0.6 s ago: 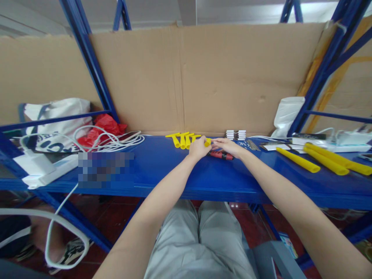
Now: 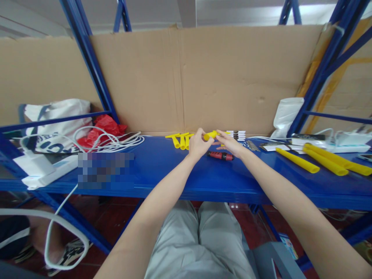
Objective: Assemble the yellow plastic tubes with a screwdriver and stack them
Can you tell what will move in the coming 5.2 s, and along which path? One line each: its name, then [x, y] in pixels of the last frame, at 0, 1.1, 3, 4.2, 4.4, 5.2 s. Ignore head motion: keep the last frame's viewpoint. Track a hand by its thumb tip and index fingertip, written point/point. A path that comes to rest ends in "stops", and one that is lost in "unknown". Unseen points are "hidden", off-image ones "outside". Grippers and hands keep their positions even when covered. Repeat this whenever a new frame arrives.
yellow T-shaped plastic tube handle: [211, 136] [216, 132] [208, 145] [208, 146] [207, 146] [205, 148]
thin metal blade: hidden hidden hidden [252, 145] [249, 135] [216, 141]
left hand: [210, 137]/[206, 137] [210, 145]/[210, 139] [206, 149]/[211, 142] stops
right hand: [214, 137]/[212, 130] [218, 132]/[213, 127] [250, 144]/[261, 144] [251, 142]/[254, 142] [246, 135]/[250, 135] [222, 147]/[223, 146]

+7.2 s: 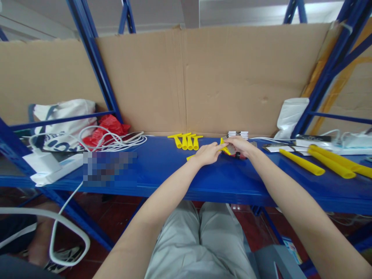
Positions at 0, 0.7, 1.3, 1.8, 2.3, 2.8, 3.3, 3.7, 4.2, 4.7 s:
small yellow plastic clamp plate: [238, 147] [238, 147] [238, 145] [247, 136] [233, 134] [233, 135] [229, 137] [225, 140] [223, 143] [224, 145]
left hand: [220, 151]/[227, 143] [219, 151]/[224, 142] [219, 151]/[223, 142] [219, 150]/[223, 141] [218, 152]/[220, 141] stops
right hand: [222, 140]/[227, 142] [240, 147]/[242, 150] [242, 147]/[243, 148] [248, 131]/[245, 133] [234, 134]/[233, 133] [232, 133]/[234, 134] [229, 135]/[229, 135] [226, 137]/[225, 139] [223, 141]/[223, 141] [223, 140]/[225, 141]

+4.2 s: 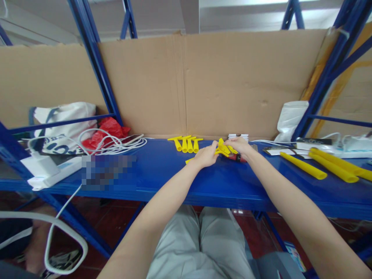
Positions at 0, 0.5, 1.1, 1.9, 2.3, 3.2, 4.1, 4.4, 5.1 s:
small yellow plastic clamp plate: [223, 146] [224, 148] [225, 148] [225, 149] [226, 151] [228, 153] [224, 150] [222, 150] [219, 153]
left hand: [218, 155]/[218, 147] [217, 153]/[220, 146] [217, 153]/[221, 145] [218, 155]/[222, 148] [218, 156]/[223, 152] [219, 157]/[225, 152] [217, 155]/[221, 144] [214, 155]/[220, 144] [212, 157]/[218, 150]
right hand: [223, 144]/[223, 144] [223, 143]/[225, 144] [252, 151]/[248, 151] unknown

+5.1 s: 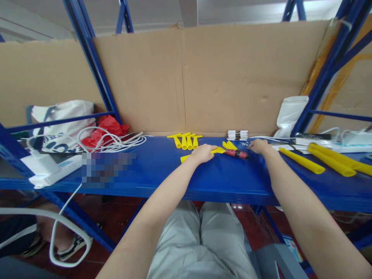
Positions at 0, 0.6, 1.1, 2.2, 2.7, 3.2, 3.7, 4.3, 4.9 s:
small yellow plastic clamp plate: [219, 150] [220, 149] [220, 148] [212, 139] [212, 138] [211, 137] [206, 136] [200, 140] [199, 141]
red and black screwdriver: [233, 153] [233, 153] [233, 153] [233, 153] [233, 153] [233, 153] [231, 153] [227, 140] [230, 133]
left hand: [212, 153]/[217, 147] [213, 153]/[218, 146] [214, 152]/[220, 145] [214, 147]/[212, 146] [215, 147]/[213, 146] [215, 145]/[212, 142] [209, 143]/[208, 142] [205, 146]/[204, 144] [203, 147]/[204, 145]

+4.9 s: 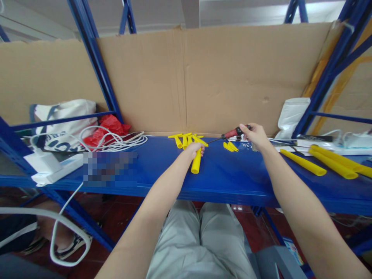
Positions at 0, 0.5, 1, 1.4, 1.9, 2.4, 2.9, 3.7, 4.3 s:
right hand: [238, 123]/[241, 131] [238, 123]/[242, 131] [240, 121]/[243, 130] [239, 122]/[241, 128] [240, 126]/[240, 123] [241, 120]/[245, 125] [246, 117]/[248, 126] stops

